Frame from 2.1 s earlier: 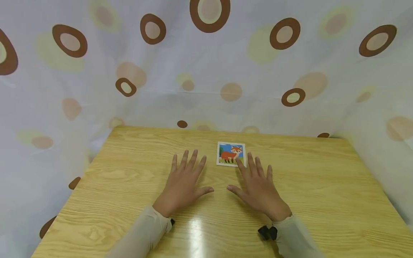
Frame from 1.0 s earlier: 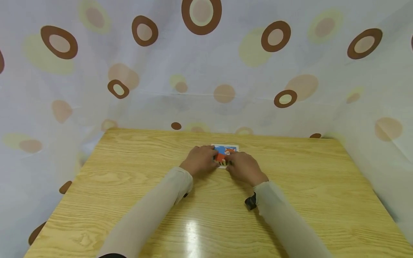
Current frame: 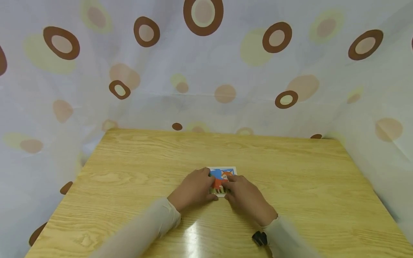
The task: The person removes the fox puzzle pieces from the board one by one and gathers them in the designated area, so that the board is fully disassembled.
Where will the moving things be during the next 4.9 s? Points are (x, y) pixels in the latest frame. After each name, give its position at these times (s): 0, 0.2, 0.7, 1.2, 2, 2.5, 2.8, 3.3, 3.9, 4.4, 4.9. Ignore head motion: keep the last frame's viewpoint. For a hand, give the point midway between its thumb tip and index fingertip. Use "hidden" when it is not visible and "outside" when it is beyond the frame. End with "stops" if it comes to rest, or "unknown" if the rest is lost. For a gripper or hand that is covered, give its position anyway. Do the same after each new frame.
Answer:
white fox puzzle board: (222, 181) (222, 190) (223, 204) (220, 207) (219, 207) (221, 206) stops
sky and treetop puzzle piece: (218, 150) (218, 150) (218, 150) (218, 150) (212, 195) (213, 195) (212, 195) (213, 194) (219, 169) (219, 156) (220, 158)
left hand: (219, 191) (216, 200) (216, 211) (216, 213) (213, 207) stops
right hand: (228, 189) (228, 199) (229, 213) (217, 194) (214, 194) (219, 193) (220, 193) (216, 191) (221, 168) (222, 156) (224, 155)

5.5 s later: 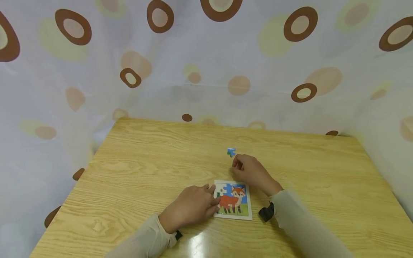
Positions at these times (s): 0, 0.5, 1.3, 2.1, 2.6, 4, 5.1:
sky and fox ear puzzle piece: (232, 188) (229, 188) (229, 189) (230, 188) (232, 187) (243, 151) (244, 153)
right hand: (235, 168) (233, 186) (234, 187) (235, 186) (236, 184) (245, 151) (243, 176)

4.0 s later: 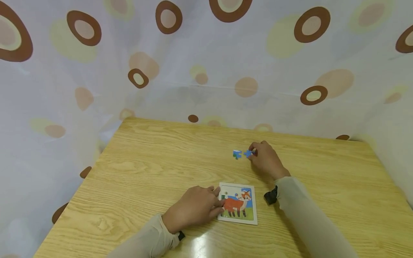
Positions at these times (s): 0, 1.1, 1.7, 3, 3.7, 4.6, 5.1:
fox face puzzle piece: (247, 193) (247, 193) (246, 193) (266, 157) stops
left hand: (228, 204) (229, 204) (235, 209) (236, 208) (236, 208) (234, 208) (226, 198)
right hand: (252, 153) (249, 180) (251, 192) (267, 157) (270, 153) (267, 154) (238, 183)

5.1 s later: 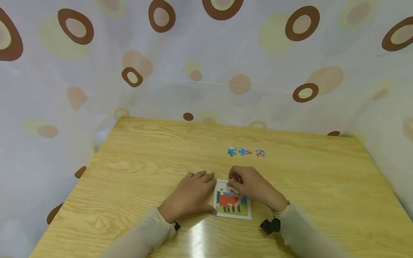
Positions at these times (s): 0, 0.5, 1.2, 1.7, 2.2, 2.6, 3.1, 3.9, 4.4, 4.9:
tree and fox back puzzle piece: (222, 198) (221, 198) (223, 195) (232, 170) (230, 161) stops
left hand: (221, 194) (221, 196) (221, 195) (221, 196) (221, 195) (221, 195) (221, 195) (219, 195) (225, 218) (229, 221)
right hand: (233, 179) (227, 193) (229, 190) (238, 166) (236, 159) (235, 160) (234, 160) (231, 192) (234, 192) (234, 189)

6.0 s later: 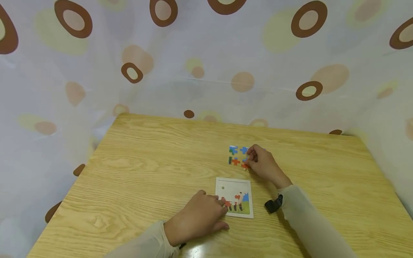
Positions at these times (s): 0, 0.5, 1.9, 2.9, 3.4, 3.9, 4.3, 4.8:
fox chest puzzle piece: (243, 197) (243, 197) (245, 198) (245, 198) (245, 197) (245, 194) (263, 169) (262, 164)
left hand: (229, 220) (229, 220) (231, 207) stops
right hand: (249, 157) (249, 160) (244, 195) (245, 197) (245, 197) (246, 192) (264, 166) (265, 163)

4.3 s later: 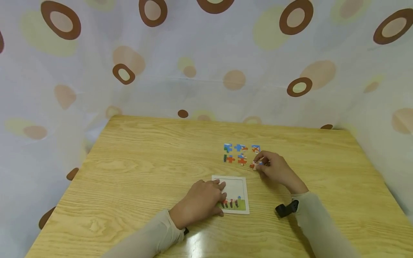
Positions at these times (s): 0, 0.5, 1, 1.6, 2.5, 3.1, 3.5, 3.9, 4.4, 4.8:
fox tail and grass puzzle piece: hidden hidden hidden hidden (219, 207) (222, 207) (229, 181) (228, 168) stops
left hand: (226, 207) (226, 206) (226, 207) (226, 206) (217, 201) stops
right hand: (258, 163) (259, 160) (259, 158) (239, 172) (227, 206) (228, 203) (234, 180) (232, 168) (233, 170) (237, 176)

